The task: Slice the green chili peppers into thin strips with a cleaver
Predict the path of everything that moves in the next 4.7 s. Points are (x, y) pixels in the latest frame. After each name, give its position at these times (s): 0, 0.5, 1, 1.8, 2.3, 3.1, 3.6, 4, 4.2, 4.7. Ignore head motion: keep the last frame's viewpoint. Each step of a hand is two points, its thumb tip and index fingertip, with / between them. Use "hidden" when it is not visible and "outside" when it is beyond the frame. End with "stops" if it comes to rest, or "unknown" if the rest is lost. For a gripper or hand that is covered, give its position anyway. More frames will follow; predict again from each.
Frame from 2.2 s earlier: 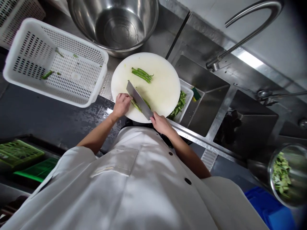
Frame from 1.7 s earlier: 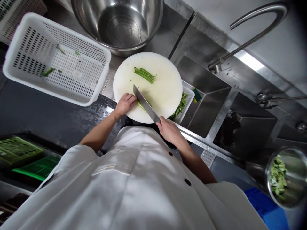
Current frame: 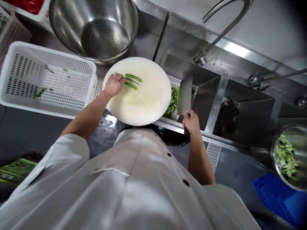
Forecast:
steel cleaver: (185, 97) (155, 111) (137, 108) (132, 105) (131, 107) (136, 111) (176, 102) (166, 106) (153, 111) (139, 107)
green chili segment: (130, 85) (134, 109) (134, 110) (131, 110) (129, 110) hidden hidden hidden hidden hidden
thin green chili tip segment: (132, 80) (132, 80) (132, 80) (132, 80) (132, 80) (132, 80) (129, 84) (135, 107) stops
left hand: (126, 81)/(126, 82) (129, 107)/(133, 107) (130, 107)/(133, 107) (127, 108)/(131, 107) (126, 109)/(129, 109) (114, 92)/(116, 91) (126, 83)/(126, 85) (129, 106)/(132, 105) stops
right hand: (184, 112)/(183, 115) (166, 128)/(166, 125) (152, 126)/(153, 123) (146, 121)/(147, 118) (145, 122)/(147, 121) (148, 126)/(148, 125) (176, 114)/(179, 118) (175, 125)/(175, 125) (165, 128)/(166, 125) (155, 122)/(156, 120)

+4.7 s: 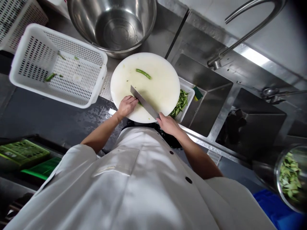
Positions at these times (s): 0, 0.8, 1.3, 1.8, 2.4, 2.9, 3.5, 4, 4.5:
steel cleaver: (145, 103) (142, 102) (139, 106) (180, 106) (146, 103) (148, 105) (139, 98) (144, 105) hidden
large white perforated basket: (59, 66) (59, 66) (59, 66) (59, 66) (59, 66) (59, 66) (59, 66) (59, 66) (62, 74)
thick green chili segment: (143, 73) (143, 73) (143, 73) (141, 99) (143, 105) (142, 104) hidden hidden hidden
left hand: (136, 102)/(139, 103) (131, 98)/(133, 100) (138, 72)/(140, 71) (139, 96)/(142, 96) (139, 102)/(142, 103) (136, 102)/(140, 103) (135, 100)/(138, 102) (64, 84)/(64, 89) (63, 101)/(62, 103)
right hand: (160, 121)/(161, 119) (153, 116)/(155, 115) (150, 122)/(150, 123) (176, 126)/(175, 124) (158, 124)/(159, 121) (157, 121)/(158, 119) (153, 114)/(154, 113) (152, 120)/(154, 123) unknown

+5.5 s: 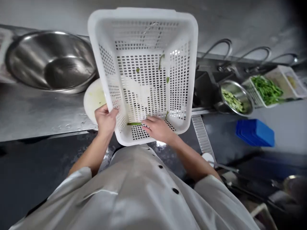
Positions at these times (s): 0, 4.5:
large white perforated basket: (143, 80) (184, 85)
left hand: (117, 110)/(117, 108) (174, 78)/(169, 76)
right hand: (144, 129)/(142, 126) (194, 96)/(190, 94)

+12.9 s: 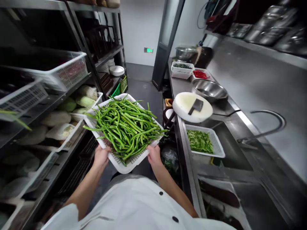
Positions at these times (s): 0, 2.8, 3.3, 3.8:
steel cleaver: (197, 105) (211, 154) (202, 154) hidden
white basket of long green chilies: (125, 130) (179, 81) stops
right hand: (147, 141)/(148, 138) (198, 159)/(192, 155) (192, 164)/(186, 160) unknown

